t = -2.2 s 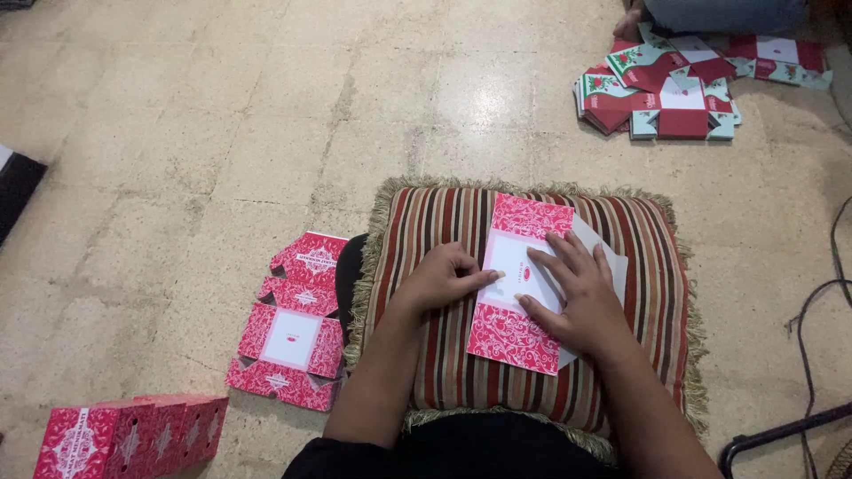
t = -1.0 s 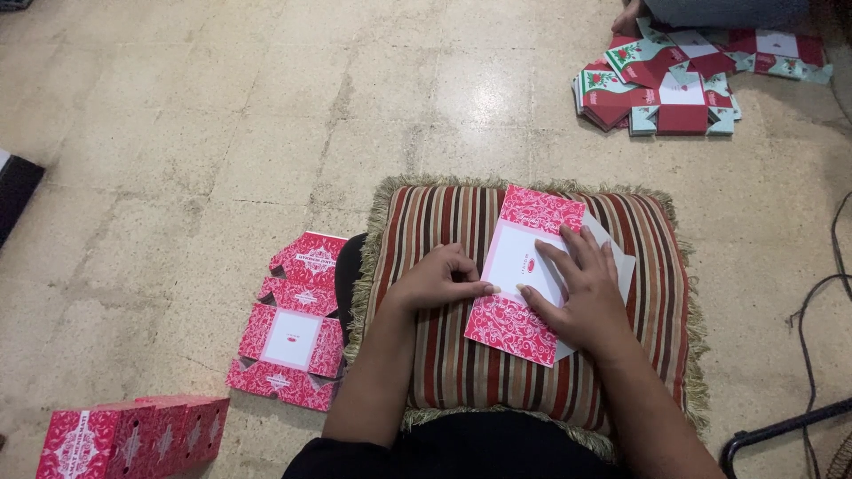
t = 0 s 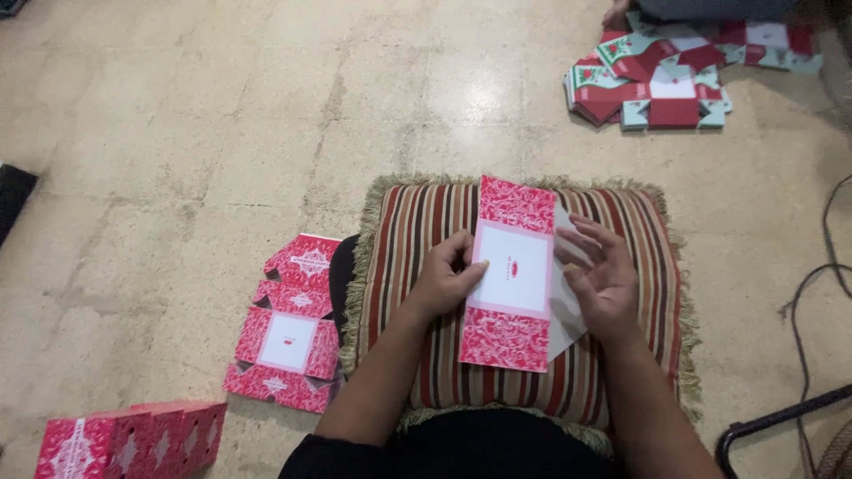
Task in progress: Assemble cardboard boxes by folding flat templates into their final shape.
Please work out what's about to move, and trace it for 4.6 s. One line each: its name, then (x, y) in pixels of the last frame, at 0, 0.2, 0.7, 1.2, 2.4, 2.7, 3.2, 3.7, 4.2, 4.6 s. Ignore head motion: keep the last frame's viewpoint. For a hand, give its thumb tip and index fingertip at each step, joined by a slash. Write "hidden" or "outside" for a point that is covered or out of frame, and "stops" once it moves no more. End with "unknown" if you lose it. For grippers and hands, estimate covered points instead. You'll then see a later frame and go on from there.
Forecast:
pink patterned cardboard box template: (516, 275) (519, 276) (541, 277) (539, 272) (555, 282) (551, 280) (545, 284) (549, 284) stops
left hand: (488, 265)/(472, 266) (488, 251)/(477, 262) (517, 270)/(496, 255) (522, 264)/(498, 222) (506, 251)/(465, 211) (492, 230)/(495, 252) (478, 225)/(484, 250) (486, 236)/(483, 260) (493, 237)/(491, 265) (492, 247)/(489, 269)
right hand: (567, 270)/(581, 228) (564, 260)/(577, 230) (555, 266)/(569, 232) (533, 274)/(554, 236) (493, 330)/(514, 259) (492, 330)/(511, 260) (486, 350)/(504, 269) (488, 336)/(508, 264) stops

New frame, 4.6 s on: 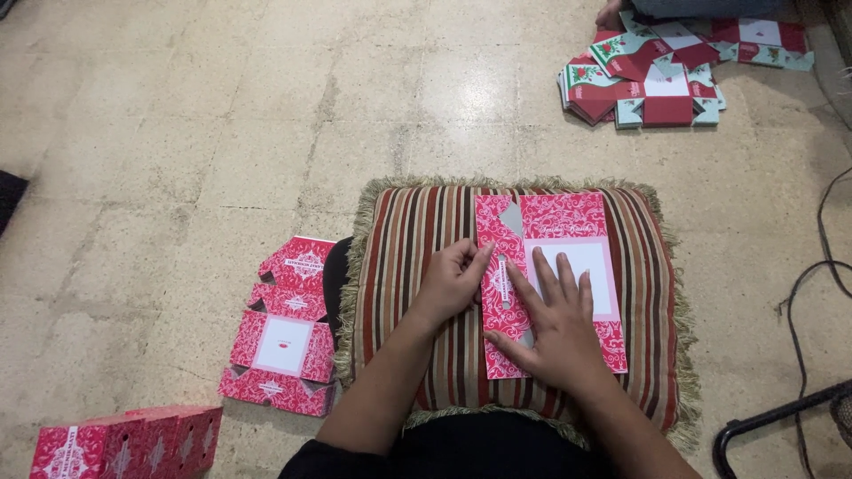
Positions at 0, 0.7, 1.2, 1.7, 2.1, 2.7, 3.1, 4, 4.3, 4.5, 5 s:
left hand: (488, 249)/(485, 271) (490, 253)/(485, 279) (489, 265)/(484, 286) (492, 274)/(483, 293) (496, 277)/(484, 296) (496, 287)/(483, 302) (497, 286)/(480, 303) (498, 299)/(484, 311) (497, 304)/(483, 313) (497, 306)/(482, 321) (497, 320)/(489, 334)
right hand: (486, 336)/(507, 264) (485, 335)/(509, 262) (486, 334)/(509, 261) (486, 334)/(510, 262) (487, 333)/(513, 261) (491, 329)/(524, 255) (490, 329)/(528, 255) (491, 322)/(528, 254) (491, 320)/(528, 253) stops

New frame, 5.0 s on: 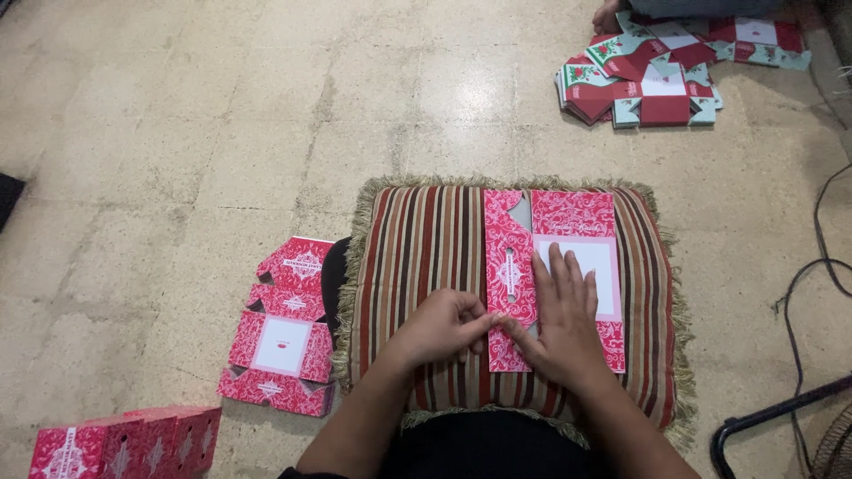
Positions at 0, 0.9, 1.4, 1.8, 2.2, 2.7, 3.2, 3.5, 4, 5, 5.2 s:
pink patterned cardboard box template: (555, 281) (540, 288) (538, 281) (536, 276) (527, 293) (546, 316) (543, 315) (543, 324) (531, 298) (507, 268) (520, 262)
left hand: (496, 322)/(489, 336) (501, 289)/(491, 267) (491, 288)/(493, 266) (509, 299)/(495, 262) (518, 312)/(478, 239) (527, 322)/(528, 252) (511, 289)/(538, 292) (519, 295)/(544, 297) (481, 261)/(511, 247) (405, 229)/(465, 212) (423, 228)/(458, 214)
right hand: (496, 318)/(533, 253) (580, 317)/(580, 273) (592, 302)/(625, 247) (589, 296)/(583, 259) (569, 307)/(557, 275) (622, 313)/(576, 251) (586, 326)/(574, 290) (637, 310)/(587, 229) (643, 250)/(605, 227) (598, 277)/(582, 233) (632, 267)/(622, 226)

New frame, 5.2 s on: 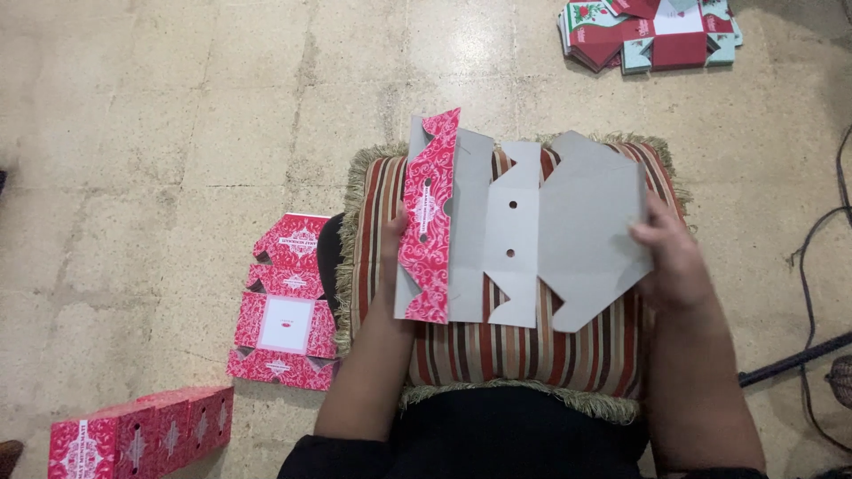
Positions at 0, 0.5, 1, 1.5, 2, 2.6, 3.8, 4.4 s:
pink patterned cardboard box template: (513, 229) (537, 235) (547, 241) (540, 239) (537, 236) (537, 230) (535, 223) (526, 225)
left hand: (406, 198)/(445, 180) (465, 237)/(413, 186) (432, 244)/(403, 197) (477, 373)/(464, 255) (465, 332)/(483, 296) (479, 280)/(489, 239) (492, 275)/(504, 257) (504, 258)/(491, 259)
right hand: (632, 228)/(622, 183) (665, 219)/(673, 190) (547, 308)/(549, 235) (542, 338)/(521, 269) (542, 323)/(517, 288) (532, 257)/(526, 222) (518, 309)/(516, 252) (508, 325)/(513, 245)

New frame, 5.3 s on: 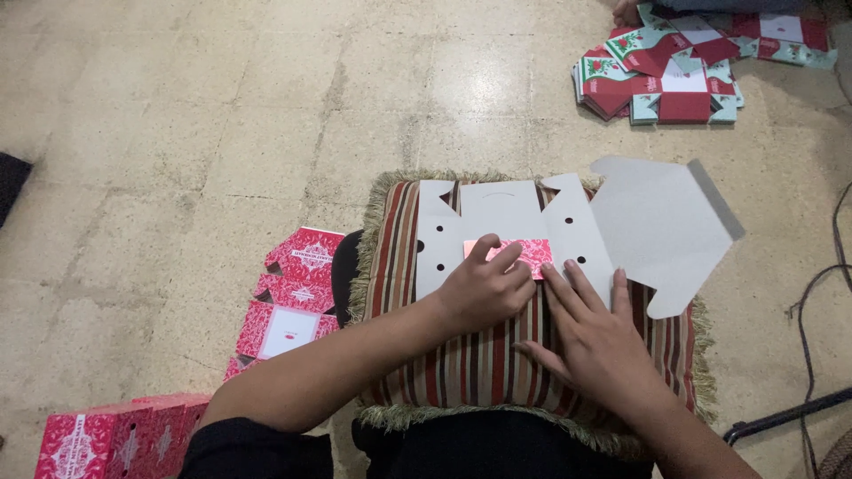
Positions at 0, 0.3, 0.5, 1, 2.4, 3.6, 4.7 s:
left hand: (524, 272)/(513, 285) (522, 278)/(508, 291) (516, 274)/(508, 284) (504, 280)/(497, 296) (502, 321)/(491, 239) (449, 288)/(468, 266) (472, 293)/(490, 288)
right hand: (520, 347)/(540, 276) (517, 349)/(532, 275) (511, 353)/(533, 275) (514, 356)/(536, 276) (541, 360)/(554, 279) (532, 354)/(547, 283) (528, 351)/(542, 284)

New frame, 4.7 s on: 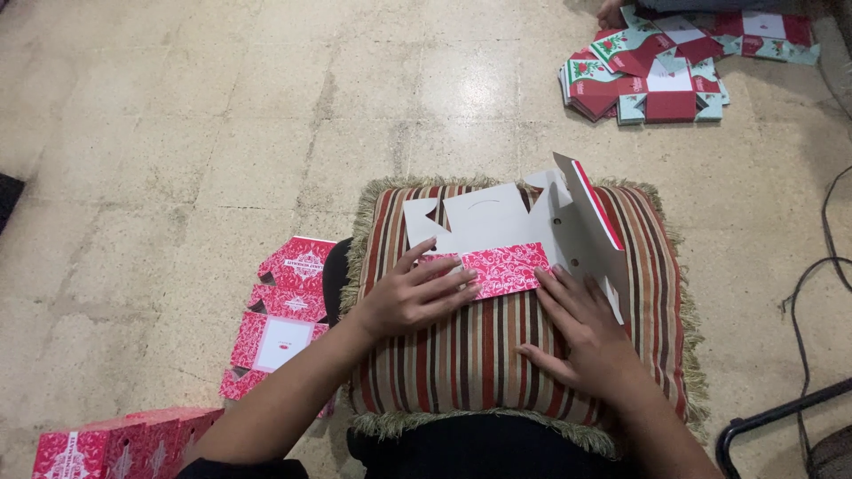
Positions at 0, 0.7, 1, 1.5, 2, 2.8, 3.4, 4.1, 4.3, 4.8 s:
pink patterned cardboard box template: (531, 246) (539, 243) (542, 241) (540, 240) (538, 240) (540, 239) (538, 247) (549, 257) stops
left hand: (463, 295)/(480, 289) (455, 297)/(468, 293) (458, 303)/(467, 298) (446, 302)/(455, 294) (434, 304)/(443, 294) (433, 276)/(400, 185) (472, 332)/(462, 310) (500, 360)/(491, 315) (482, 343)/(474, 320) (474, 292)/(463, 316)
right hand: (521, 351)/(533, 283) (519, 340)/(535, 288) (518, 341)/(532, 288) (521, 336)/(533, 289) (521, 336)/(532, 290) (528, 335)/(534, 292) (501, 329)/(531, 269) stops

